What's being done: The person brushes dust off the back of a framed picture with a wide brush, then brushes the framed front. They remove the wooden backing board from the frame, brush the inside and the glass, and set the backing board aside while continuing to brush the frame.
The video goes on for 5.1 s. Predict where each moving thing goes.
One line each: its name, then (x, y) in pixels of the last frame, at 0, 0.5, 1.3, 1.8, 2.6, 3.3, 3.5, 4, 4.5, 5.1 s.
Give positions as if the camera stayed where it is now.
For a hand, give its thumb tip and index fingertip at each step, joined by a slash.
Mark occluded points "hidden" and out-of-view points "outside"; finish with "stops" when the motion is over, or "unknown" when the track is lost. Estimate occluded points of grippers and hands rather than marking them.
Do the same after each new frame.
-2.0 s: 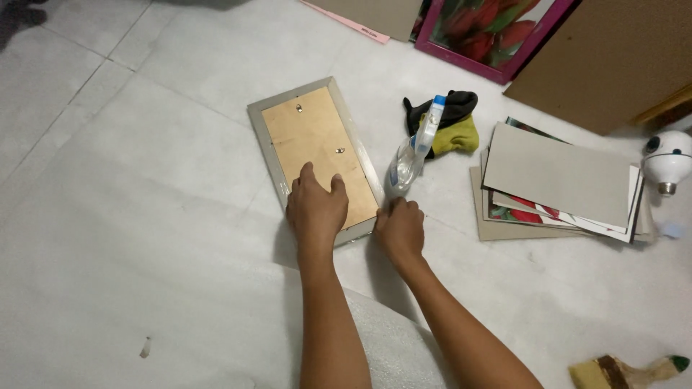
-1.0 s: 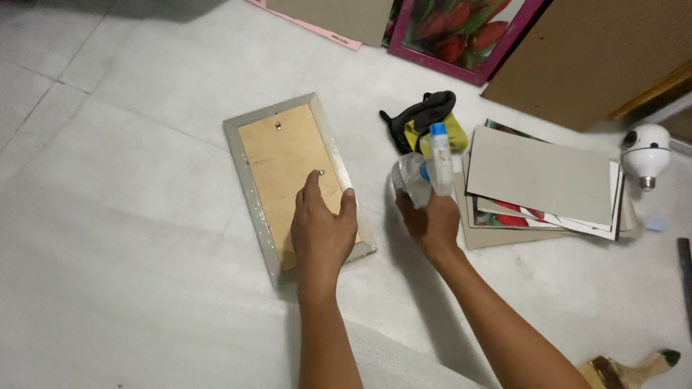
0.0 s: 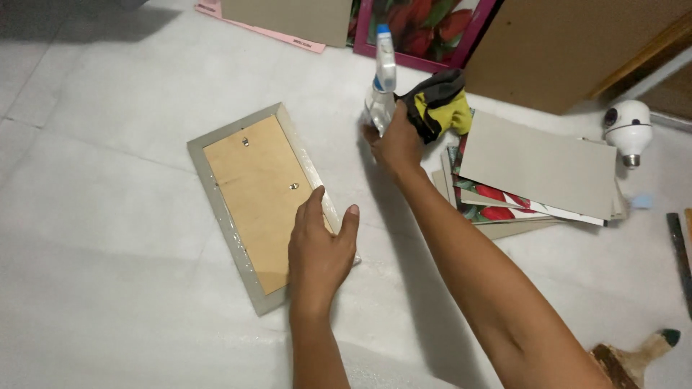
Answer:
stack of grey cards and flower prints: (532, 175) (532, 178) (530, 160) (539, 155) (533, 147) (638, 194) stops
left hand: (354, 210)/(320, 193) (364, 212)/(329, 193) (378, 222)/(346, 198) (385, 226)/(352, 202) (395, 231)/(364, 206) (412, 239)/(389, 211) (414, 243)/(392, 218) (415, 244)/(396, 221) (412, 240)/(388, 218) (415, 240)/(392, 217)
right hand: (364, 129)/(398, 104) (495, 227)/(507, 195) (466, 219)/(482, 195) (483, 184)/(497, 162) (568, 184)/(606, 179) outside outside outside outside outside

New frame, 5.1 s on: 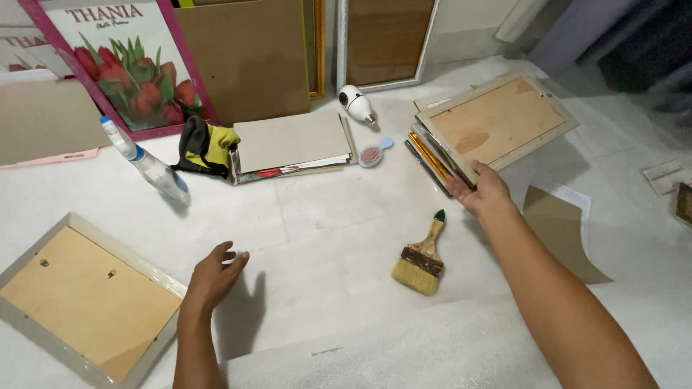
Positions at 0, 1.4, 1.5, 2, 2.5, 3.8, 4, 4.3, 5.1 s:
grey picture frame with plywood back: (497, 124) (364, 209) (338, 256) (311, 243) (312, 253) (317, 255) stops
thin plywood backing board: (497, 123) (361, 205) (335, 249) (311, 242) (313, 251) stops
wide wooden paintbrush: (422, 258) (422, 258) (422, 258) (422, 258) (422, 258) (428, 268) (440, 266) (446, 270) (448, 279)
left hand: (246, 255)/(227, 248) (206, 229)/(219, 224) (194, 225)/(217, 223) (225, 246)/(216, 247) (242, 275)/(229, 279) (248, 278)/(233, 289) (246, 273)/(231, 285) (247, 276)/(231, 288) (252, 291)/(241, 296)
right hand: (480, 163)/(470, 176) (439, 222)/(425, 216) (419, 245)/(401, 238) (395, 226)/(396, 202) (384, 237)/(388, 223) (403, 265)/(406, 247) (419, 273)/(422, 251) (411, 267)/(413, 252) (409, 269)/(412, 250)

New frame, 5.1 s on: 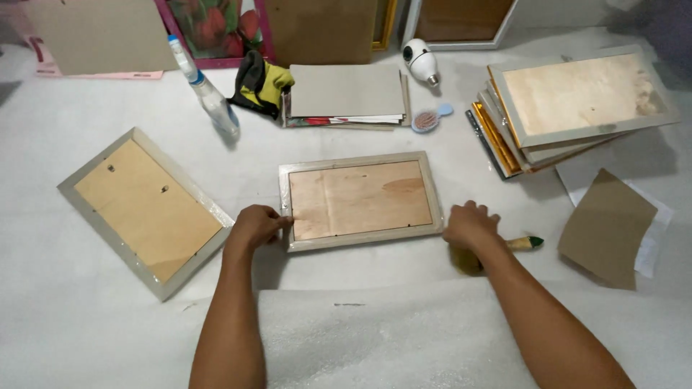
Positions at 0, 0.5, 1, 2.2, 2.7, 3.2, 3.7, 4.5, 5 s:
wide wooden paintbrush: (489, 250) (484, 246) (485, 234) (451, 204) (463, 237) stops
left hand: (292, 226)/(281, 230) (273, 193)/(267, 188) (296, 143)/(282, 127) (307, 217)/(285, 205) (293, 221)/(274, 218) (295, 222)/(281, 212) (293, 227)/(281, 207) stops
right hand: (448, 233)/(455, 215) (462, 247)/(476, 216) (484, 233)/(480, 218) (468, 195)/(473, 188) (461, 201)/(481, 184) (399, 239)/(409, 211) (311, 227)/(295, 189) (341, 256)/(310, 248) (433, 207)/(423, 172)

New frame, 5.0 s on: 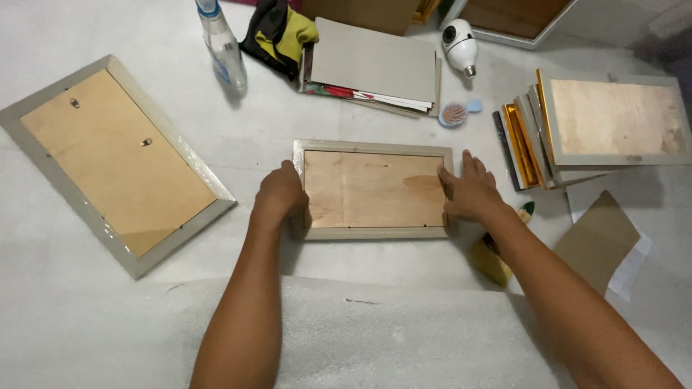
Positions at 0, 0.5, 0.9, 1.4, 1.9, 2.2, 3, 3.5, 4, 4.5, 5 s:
left hand: (303, 202)/(288, 175) (306, 204)/(288, 178) (302, 202)/(287, 177) (300, 201)/(285, 178) (306, 202)/(289, 179) (309, 204)/(288, 183) (304, 204)/(287, 184) (302, 201)/(284, 187) (340, 244)/(328, 217) (344, 243)/(344, 233) (343, 238)/(343, 234)
right hand: (445, 206)/(440, 169) (459, 247)/(442, 219) (379, 253)/(348, 223) (435, 257)/(410, 230) (382, 209)/(367, 182) (356, 202)/(333, 162) (463, 198)/(465, 163) (450, 227)/(447, 212) (419, 253)/(421, 241) stops

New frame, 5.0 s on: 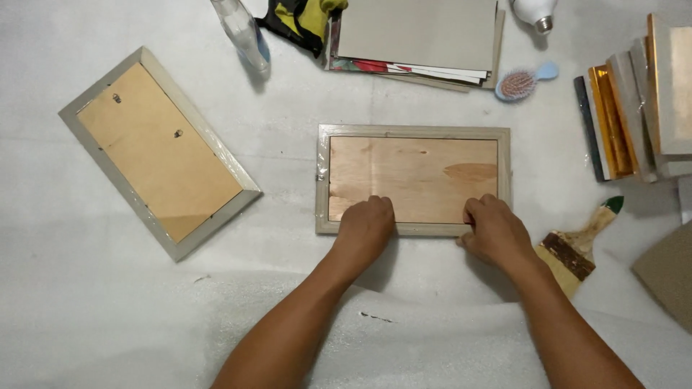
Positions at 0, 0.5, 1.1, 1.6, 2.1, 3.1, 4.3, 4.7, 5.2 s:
grey picture frame with plywood back: (413, 180) (417, 184) (424, 185) (419, 191) (422, 195) (435, 205) (426, 199) stops
left hand: (380, 219)/(379, 214) (335, 180)/(326, 177) (339, 179)/(333, 178) (332, 165)/(316, 160) (337, 161)/(319, 163) (344, 136)/(336, 149) (331, 164)/(332, 162) (333, 164)/(333, 164) (339, 158)/(336, 158)
right hand: (467, 240)/(471, 226) (495, 221)/(500, 206) (505, 211)/(509, 196) (501, 212)/(516, 193) (500, 210)/(518, 195) (499, 212)/(507, 194) (506, 209)/(511, 186) (501, 211)/(509, 188) (501, 213)/(505, 191)

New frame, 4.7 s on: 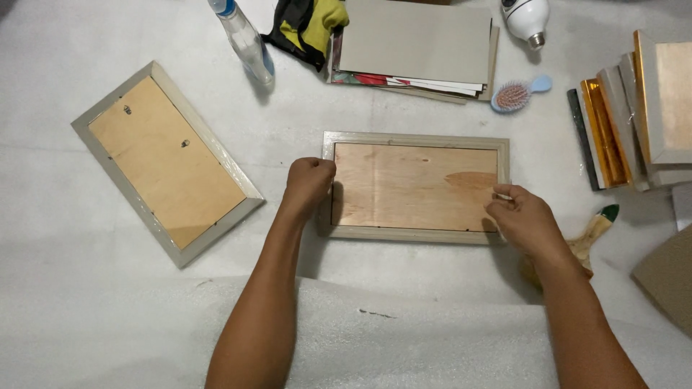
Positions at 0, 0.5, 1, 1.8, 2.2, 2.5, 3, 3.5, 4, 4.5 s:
thin plywood backing board: (415, 187) (414, 186) (415, 189) (412, 185) (413, 186) (410, 183) (432, 163) (440, 115) (562, 79) (586, 81)
clear plastic film: hidden hidden hidden hidden hidden hidden hidden (412, 193) (412, 193) (399, 176)
left hand: (332, 172)/(332, 173) (338, 165)/(335, 167) (346, 171)/(344, 174) (338, 161)/(345, 160) (338, 161)/(344, 162) (336, 153)/(344, 155) (339, 174)/(347, 162) (329, 147)/(338, 136) (404, 181)/(396, 178) (419, 246)/(405, 192)
right hand: (494, 213)/(501, 192) (493, 215)/(498, 195) (492, 215)/(501, 196) (486, 213)/(493, 196) (484, 217)/(491, 200) (479, 217)/(492, 198) (535, 170)/(523, 169) (551, 162)/(538, 162) (627, 145)/(612, 135) (645, 149)/(625, 141)

